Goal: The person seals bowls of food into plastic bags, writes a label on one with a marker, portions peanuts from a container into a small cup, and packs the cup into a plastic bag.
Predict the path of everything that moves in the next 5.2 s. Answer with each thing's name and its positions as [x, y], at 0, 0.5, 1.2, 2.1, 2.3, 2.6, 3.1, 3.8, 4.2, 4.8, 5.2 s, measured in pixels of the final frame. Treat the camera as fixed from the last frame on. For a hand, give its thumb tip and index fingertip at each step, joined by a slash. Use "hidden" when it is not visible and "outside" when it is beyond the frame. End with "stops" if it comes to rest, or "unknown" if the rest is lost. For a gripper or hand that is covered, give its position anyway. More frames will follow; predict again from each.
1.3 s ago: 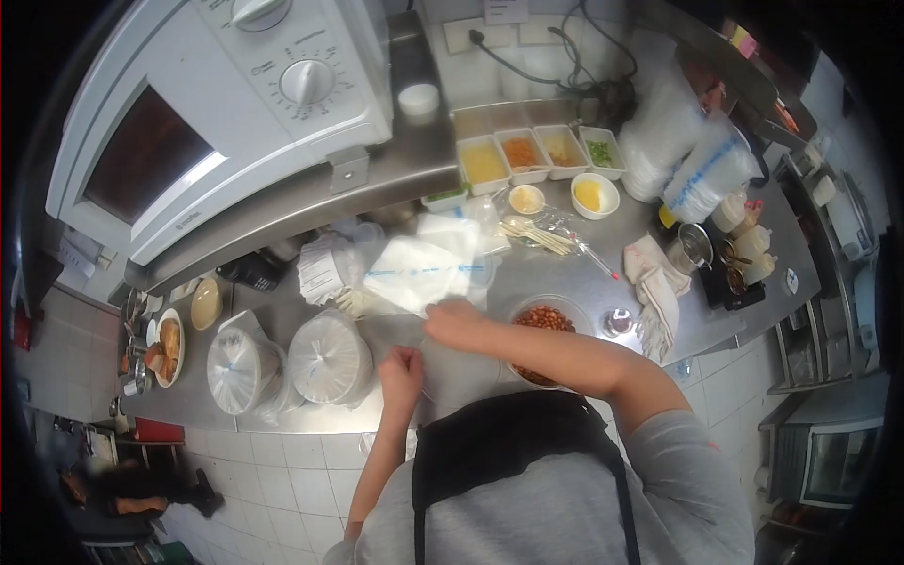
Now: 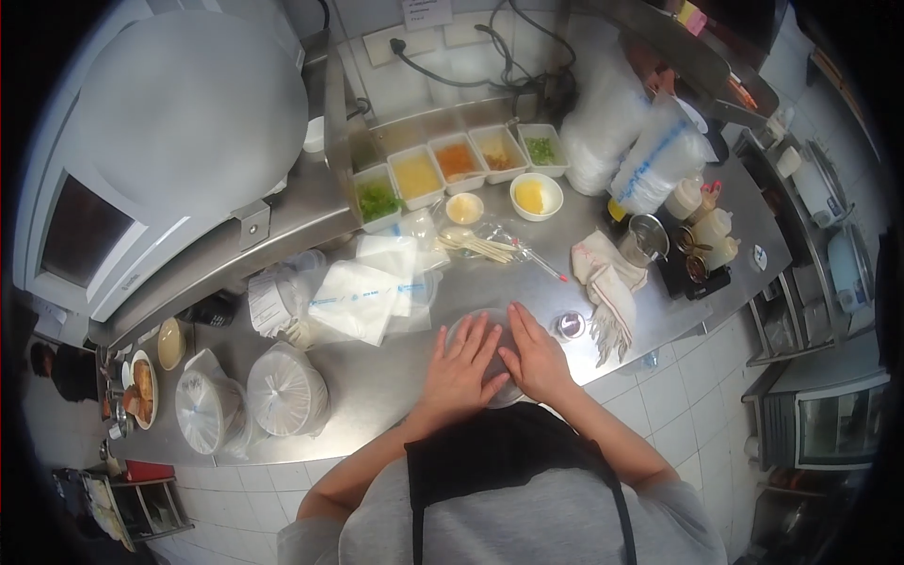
small cup of peanuts: [571, 328] [571, 328] [571, 328] [571, 328] [571, 328] [571, 328] [571, 328] [571, 328] [571, 328] [568, 326] [600, 287]
small clear plastic bag: hidden hidden hidden hidden hidden hidden [695, 174] [608, 176] [545, 243] [521, 267] [562, 290]
left hand: [503, 376]/[495, 329] [473, 408]/[433, 335] unknown
right hand: [504, 353]/[514, 309] [527, 343]/[501, 333] [187, 482]/[158, 402] [512, 338]/[524, 327] [611, 319]/[619, 316] [619, 320]/[625, 320] [657, 222]/[703, 193] [650, 215]/[703, 164] [614, 286]/[593, 232] [572, 302]/[573, 294] [621, 284]/[620, 276]

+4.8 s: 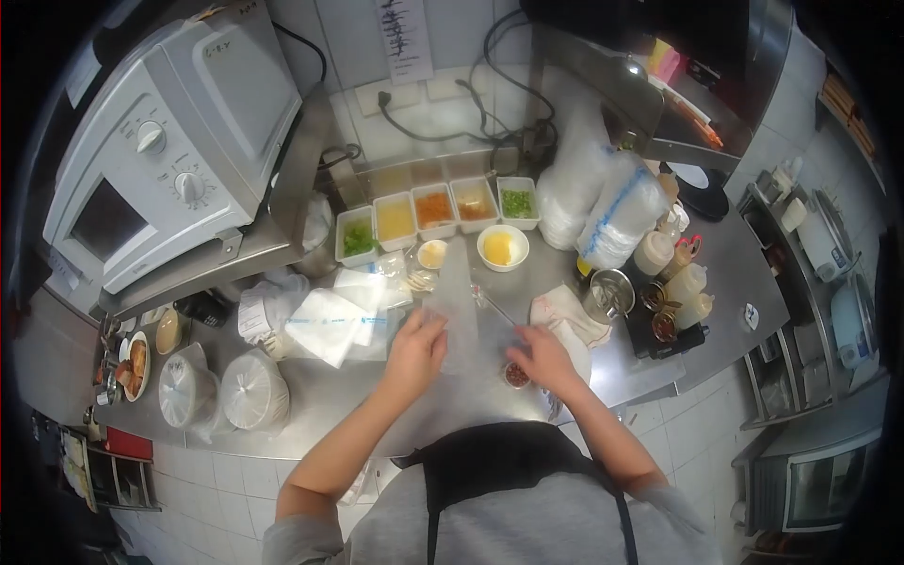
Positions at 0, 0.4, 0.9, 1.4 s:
small cup of peanuts: [516, 374] [542, 338] hidden hidden
small clear plastic bag: [456, 311] [482, 334] [498, 323] [496, 385]
left hand: [441, 344]/[449, 319] [458, 338]/[478, 306] [530, 331]/[547, 295] [502, 364]/[530, 317]
right hand: [513, 350]/[517, 343] [551, 335]/[554, 327] [503, 318]/[488, 310] [503, 368]/[494, 362]

